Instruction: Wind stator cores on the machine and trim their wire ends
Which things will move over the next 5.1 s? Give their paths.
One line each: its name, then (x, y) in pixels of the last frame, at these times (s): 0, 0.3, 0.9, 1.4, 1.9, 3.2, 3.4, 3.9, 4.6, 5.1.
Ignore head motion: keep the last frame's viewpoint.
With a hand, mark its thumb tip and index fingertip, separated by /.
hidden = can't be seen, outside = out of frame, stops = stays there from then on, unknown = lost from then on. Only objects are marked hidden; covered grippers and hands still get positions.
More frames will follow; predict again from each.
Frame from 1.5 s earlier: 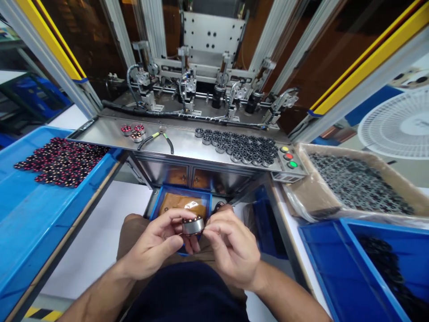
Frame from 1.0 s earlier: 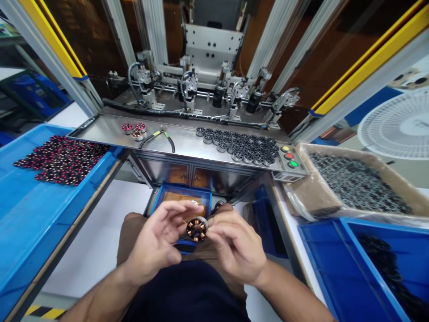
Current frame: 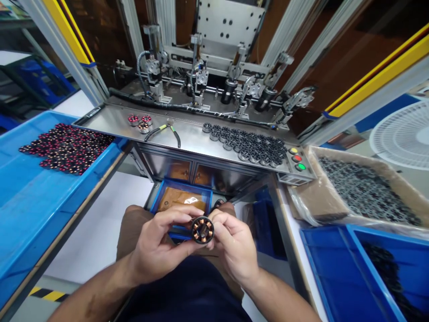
copper-wound stator core: (202, 230) (200, 228) (203, 232) (206, 228) (204, 226) (194, 222) (195, 235) (202, 224) (194, 216) (205, 224)
left hand: (197, 243)/(188, 219) (196, 243)/(185, 215) (196, 251)/(186, 219) (198, 229)/(206, 222) (197, 233)/(202, 219) (187, 246)/(188, 209) (180, 208)/(204, 224) (199, 239)/(195, 209) (194, 234)/(184, 214) (203, 241)/(205, 207)
right hand: (213, 221)/(211, 237) (211, 222)/(210, 235) (219, 224)/(215, 232) (218, 242)/(231, 216) (219, 234)/(214, 229) (220, 218)/(215, 227) (218, 229)/(214, 237) (223, 218)/(220, 227) (218, 223)/(195, 233) (209, 232)/(212, 213)

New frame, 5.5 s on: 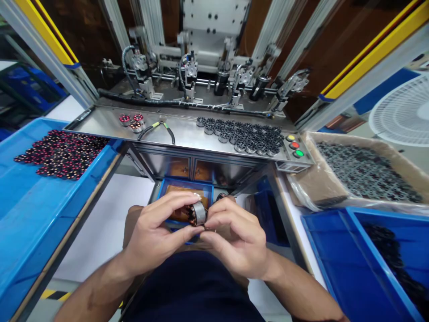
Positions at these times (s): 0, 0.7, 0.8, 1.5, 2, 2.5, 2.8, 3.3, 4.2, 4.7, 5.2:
copper-wound stator core: (197, 214) (195, 223) (193, 227) (114, 204) (116, 210) (157, 202) (162, 207) (163, 209) (159, 210) (160, 212) (162, 217)
green and black cutting pliers: (160, 126) (160, 126) (160, 126) (159, 124) (186, 172) (201, 252) (195, 236) (190, 234) (186, 236) (187, 232) (186, 232)
left hand: (197, 228)/(200, 200) (190, 236)/(202, 211) (186, 239)/(201, 217) (115, 209)/(111, 192) (114, 209)/(112, 200) (159, 212)/(157, 190) (166, 217)/(163, 194) (168, 218)/(165, 196) (158, 219)/(160, 207) (160, 220)/(161, 209) (161, 224)/(163, 212)
right hand: (204, 238)/(209, 230) (210, 235)/(218, 230) (205, 231)/(208, 235) (159, 129)/(166, 125) (197, 172)/(187, 169) (208, 280)/(197, 237) (202, 257)/(186, 221) (199, 254)/(180, 220) (198, 259)/(176, 222) (198, 255)/(179, 214) (198, 250)/(179, 215)

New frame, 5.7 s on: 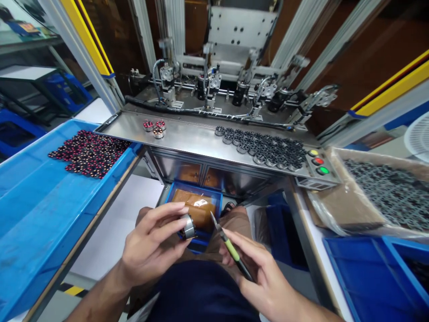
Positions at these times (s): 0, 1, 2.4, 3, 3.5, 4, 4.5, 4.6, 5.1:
copper-wound stator core: (187, 226) (188, 231) (167, 222) (52, 183) (63, 164) hidden hidden hidden hidden
green and black cutting pliers: (229, 245) (222, 265) (223, 236) (186, 130) (186, 130) (189, 128) (187, 130) stops
red-wound stator core: (148, 125) (148, 125) (148, 125) (148, 125) (148, 125) (148, 125) (146, 123) (138, 117) (171, 212)
left hand: (182, 234)/(187, 221) (178, 240)/(179, 223) (165, 230)/(154, 209) (57, 176)/(52, 174) (70, 161)/(66, 158) (86, 141)/(74, 130) (150, 116)/(151, 113) (146, 117)/(142, 108) (169, 223)/(147, 193)
right hand: (236, 272)/(219, 231) (238, 311)/(217, 251) (232, 271)/(218, 225) (186, 135)/(190, 128) (187, 135)/(191, 128) (186, 136)/(190, 130) (186, 137)/(190, 131) (185, 135)/(189, 130) (183, 217)/(190, 218)

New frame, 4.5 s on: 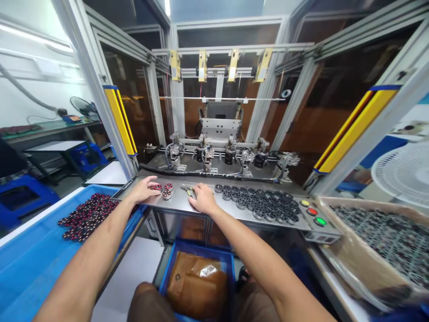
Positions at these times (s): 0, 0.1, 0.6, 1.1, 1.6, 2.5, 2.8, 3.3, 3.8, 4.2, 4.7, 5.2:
red-wound stator core: (156, 187) (150, 185) (186, 290) outside (202, 298) (213, 317) (212, 319) outside outside (203, 319) outside outside
left hand: (159, 182)/(159, 178) (157, 184)/(154, 176) (182, 306)/(171, 272) outside/(197, 293) (207, 319)/(191, 272) outside/(204, 281) outside/(213, 297) outside/(214, 299) outside/(214, 304) outside/(209, 299) outside/(214, 302) outside/(216, 303)
right hand: (189, 197)/(192, 191) (188, 195)/(191, 190) (200, 296)/(203, 298) outside outside outside (229, 318)/outside outside outside/(228, 311) (225, 317)/(226, 308) outside outside

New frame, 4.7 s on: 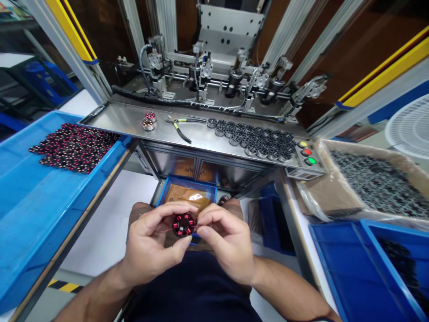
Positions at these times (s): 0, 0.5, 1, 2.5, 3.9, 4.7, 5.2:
red-wound stator core: (183, 224) (183, 225) (180, 226) (190, 238) (193, 231) (195, 226) (196, 231)
left hand: (190, 234)/(190, 211) (190, 235)/(192, 211) (188, 237)/(189, 212) (200, 251)/(190, 228) (184, 242)/(184, 251) (197, 250)/(195, 224) (194, 246)/(185, 217)
right hand: (199, 227)/(202, 231) (205, 227)/(205, 229) (200, 236)/(197, 236) (211, 242)/(204, 243) (209, 222)/(206, 230) (213, 220)/(212, 235) (206, 218)/(207, 233)

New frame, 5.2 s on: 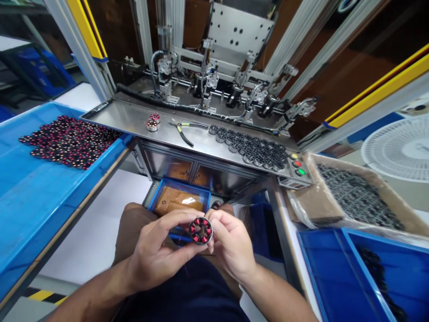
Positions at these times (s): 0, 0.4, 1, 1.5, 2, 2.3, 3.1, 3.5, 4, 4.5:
red-wound stator core: (200, 231) (199, 235) (204, 239) (205, 234) (203, 237) (210, 223) (209, 223) (210, 222) (215, 226) (202, 207)
left hand: (196, 246)/(193, 216) (193, 245)/(197, 223) (193, 233)/(208, 229) (204, 241)/(211, 230) (179, 214)/(205, 215) (203, 228)/(212, 220) (189, 236)/(196, 201) (209, 239)/(215, 209) (207, 233)/(209, 207) (201, 221)/(189, 206)
right hand: (211, 219)/(210, 233) (210, 220)/(210, 234) (220, 240)/(215, 242) (217, 247)/(219, 230) (220, 233)/(217, 237) (227, 226)/(222, 230) (231, 215)/(228, 225) (234, 221)/(232, 228) (230, 221)/(228, 224) (206, 232)/(205, 236)

